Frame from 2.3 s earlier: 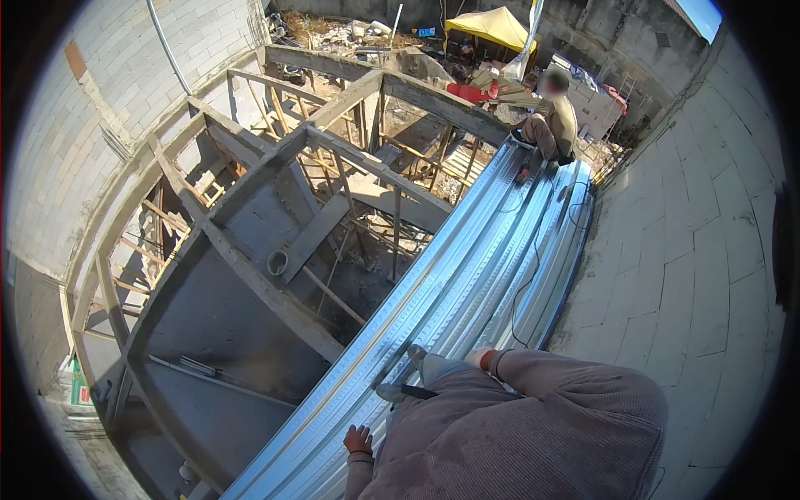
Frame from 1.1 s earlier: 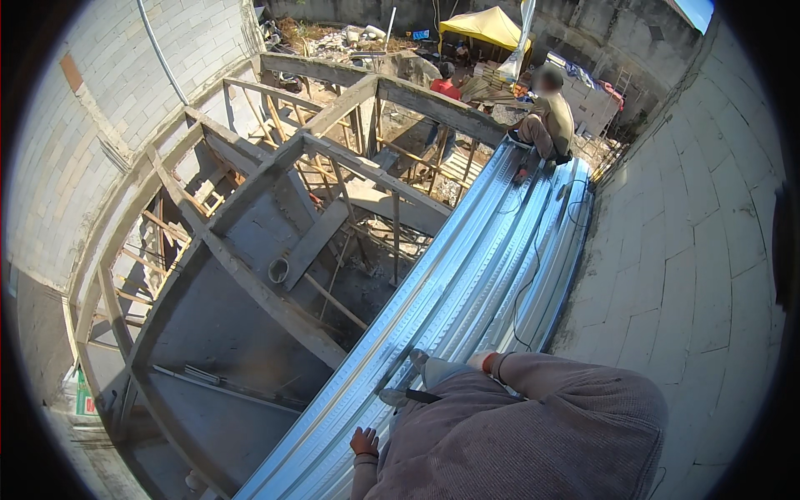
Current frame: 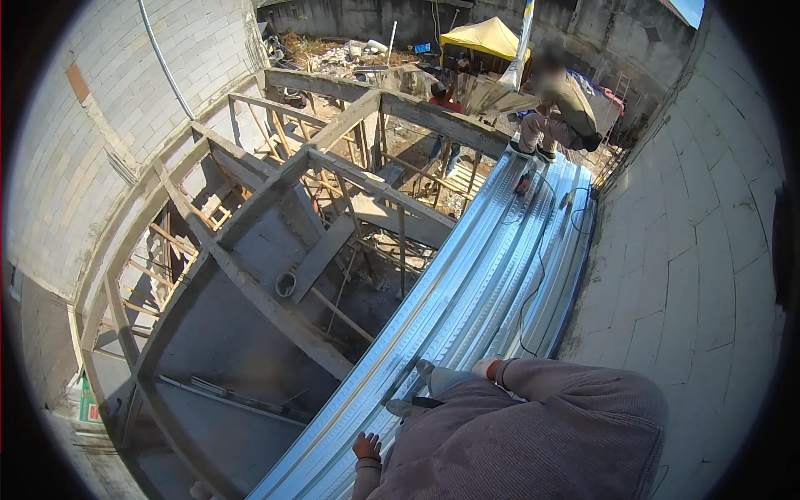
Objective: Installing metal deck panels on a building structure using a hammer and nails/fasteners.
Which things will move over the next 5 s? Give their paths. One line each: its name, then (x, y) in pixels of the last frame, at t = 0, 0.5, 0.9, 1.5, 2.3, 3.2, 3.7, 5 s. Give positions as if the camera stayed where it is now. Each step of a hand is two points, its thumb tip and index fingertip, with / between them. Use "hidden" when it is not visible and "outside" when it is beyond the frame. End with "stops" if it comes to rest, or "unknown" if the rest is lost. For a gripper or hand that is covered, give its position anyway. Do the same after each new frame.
left hand: (368, 433)/(368, 428) (366, 433)/(367, 428) (363, 441)/(363, 436) (358, 438)/(357, 434) (361, 435)/(358, 432) (353, 452)/(356, 447) (340, 427)/(345, 422) (376, 408)/(374, 406)
right hand: (478, 379)/(479, 376) (464, 347)/(461, 342) (445, 371)/(445, 364) (451, 374)/(453, 369) (451, 376)/(452, 370) (510, 223)/(515, 214) (540, 174)/(546, 166) (552, 130)/(557, 121)

